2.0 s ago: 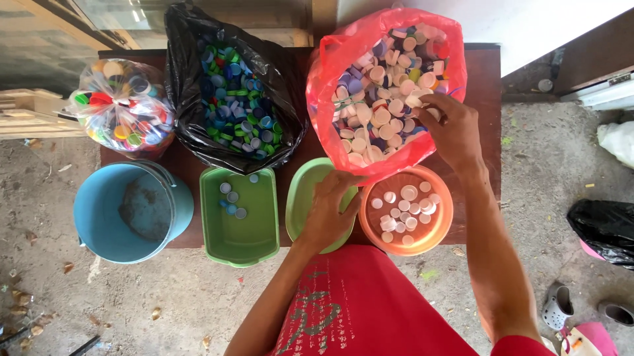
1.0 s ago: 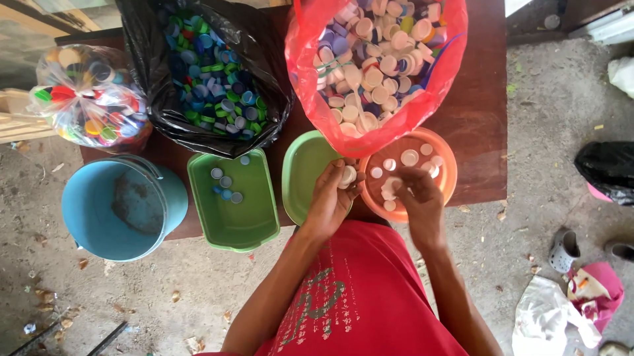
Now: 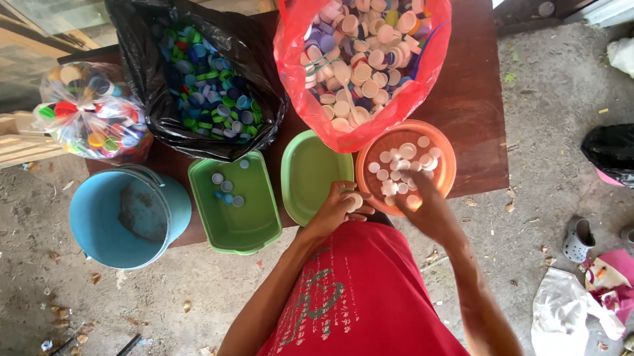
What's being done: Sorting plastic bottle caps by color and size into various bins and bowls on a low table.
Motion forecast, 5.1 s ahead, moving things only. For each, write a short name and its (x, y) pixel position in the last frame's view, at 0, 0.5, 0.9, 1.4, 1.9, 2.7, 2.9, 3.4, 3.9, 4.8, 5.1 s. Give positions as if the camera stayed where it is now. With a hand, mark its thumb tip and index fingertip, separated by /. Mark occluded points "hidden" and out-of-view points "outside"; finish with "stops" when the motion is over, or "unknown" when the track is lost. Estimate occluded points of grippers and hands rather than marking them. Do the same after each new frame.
small bunch of white bottle caps: (353, 202) (358, 210) (394, 191) (381, 191) hidden hidden hidden hidden hidden hidden hidden
few white and blue-printed bottle caps: hidden hidden hidden hidden hidden (401, 153) (394, 182) (389, 184) (413, 177) hidden hidden
left hand: (354, 197)/(355, 186) (355, 200)/(360, 188) (354, 200)/(357, 187) (355, 199)/(353, 184) (339, 197)/(344, 189) (344, 196)/(348, 188) (359, 196)/(362, 189) (379, 185)/(381, 178) (377, 172)/(374, 160) (327, 203)/(326, 192) (325, 202)/(325, 193)
right hand: (390, 200)/(398, 172) (367, 216)/(364, 196) (384, 199)/(395, 174) (374, 207)/(378, 182) (406, 80)/(406, 60) (393, 164)/(398, 139) (381, 193)/(386, 166) (382, 198)/(387, 172) (403, 186)/(410, 164) (331, 140)/(315, 108) (330, 135)/(319, 109)

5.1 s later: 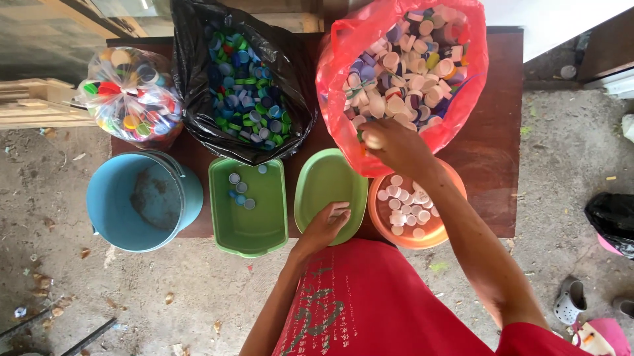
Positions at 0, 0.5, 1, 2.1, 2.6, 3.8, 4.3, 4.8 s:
few white bottle caps: (373, 139) (427, 144) (444, 203) (435, 222) hidden hidden hidden hidden
left hand: (348, 215)/(348, 205) (359, 210)/(360, 202) (371, 213)/(372, 204) (428, 221)/(434, 178) (417, 221)/(424, 182) (377, 238)/(373, 208) (358, 235)/(349, 210) (359, 235)/(356, 217)
right hand: (368, 151)/(363, 125) (432, 137)/(414, 137) (446, 199)/(440, 202) (451, 213)/(430, 226) (442, 216)/(429, 213) (436, 98)/(436, 76) (390, 90)/(396, 46) (422, 50)/(427, 43)

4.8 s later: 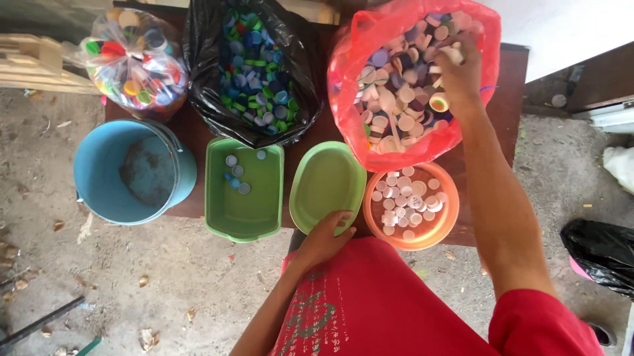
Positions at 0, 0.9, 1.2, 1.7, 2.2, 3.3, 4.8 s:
handful of white bottle caps: (451, 55) (407, 124) (373, 144) (365, 154) (361, 161) (376, 186) (335, 198)
lime green bottle cap: hidden hidden hidden (372, 144) (373, 152) (389, 181) (349, 199)
left hand: (354, 229)/(352, 212) (369, 103)/(400, 98) (359, 115)/(379, 112) (350, 128)/(366, 129) (354, 131)/(366, 136) (372, 160)/(385, 168) (327, 177)/(345, 184)
right hand: (434, 53)/(440, 47) (395, 132)/(399, 113) (362, 160)/(367, 111) (359, 176)/(373, 145) (386, 181)/(391, 166) (387, 209)/(393, 194) (398, 215)/(405, 199)

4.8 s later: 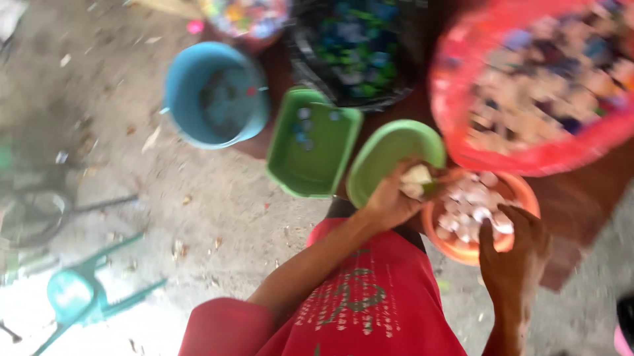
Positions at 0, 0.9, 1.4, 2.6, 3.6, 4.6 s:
handful of white bottle caps: (415, 182) (374, 178) (373, 176) (474, 212) (482, 235) hidden
lime green bottle cap: (431, 188) (400, 179) (387, 176) hidden hidden (190, 98)
left hand: (415, 157)/(433, 171) (376, 150)/(393, 170) (371, 143)/(386, 164) (474, 197)/(492, 197) (481, 241)/(503, 213) (200, 94)/(189, 72)
right hand: (483, 224)/(499, 210) (425, 211)/(441, 191) (383, 184)/(396, 168) (469, 225)/(490, 212) (478, 248)/(488, 226) (412, 235)/(431, 214)

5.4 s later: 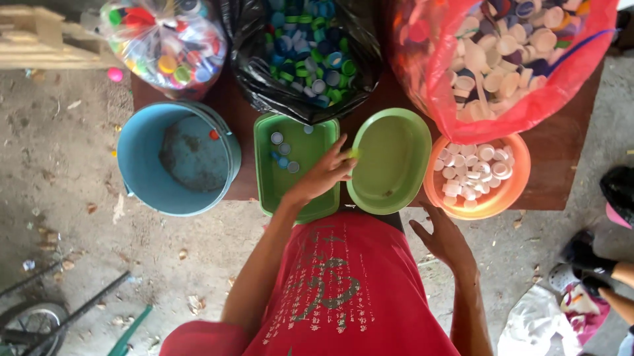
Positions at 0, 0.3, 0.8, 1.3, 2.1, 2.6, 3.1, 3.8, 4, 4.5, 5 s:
lime green bottle cap: (355, 154) (413, 141) stops
handful of mostly white bottle caps: hidden hidden hidden hidden (577, 2) (587, 17) (581, 34) (573, 33) (573, 32) (561, 159) (535, 187)
left hand: (348, 161)/(342, 139) (347, 145)/(342, 128) (323, 153)/(324, 145) (333, 176)/(332, 165) (347, 175)/(346, 163) (407, 175)/(407, 163) (436, 169)/(436, 159) (438, 159)/(439, 154) (471, 149)/(475, 144) (453, 163)/(455, 156) (499, 175)/(499, 181)
right hand: (411, 223)/(423, 201) (425, 228)/(437, 209) (547, 112)/(555, 106) (497, 50)/(521, 14) outside outside/(580, 13) (611, 4)/(582, 6) (606, 7)/(575, 18) (601, 13)/(570, 29) (570, 142)/(558, 146) (527, 181)/(536, 180)

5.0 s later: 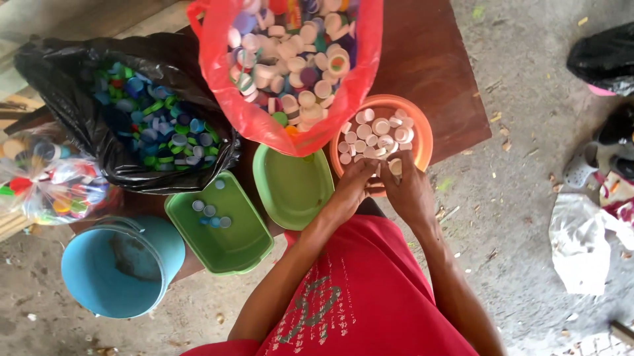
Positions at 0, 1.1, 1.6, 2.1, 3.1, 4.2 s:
handful of mostly white bottle caps: (392, 166) (414, 167) (409, 164) hidden hidden hidden
left hand: (372, 162)/(380, 164) (382, 162)/(368, 138) (385, 167)/(381, 153) (375, 151)/(391, 150) (320, 185)/(324, 178) (294, 214)/(297, 204)
right hand: (381, 165)/(392, 158) (414, 152)/(409, 166) (423, 145)/(403, 161) (401, 155)/(390, 146) (380, 83)/(377, 67) (293, 57)/(279, 38)

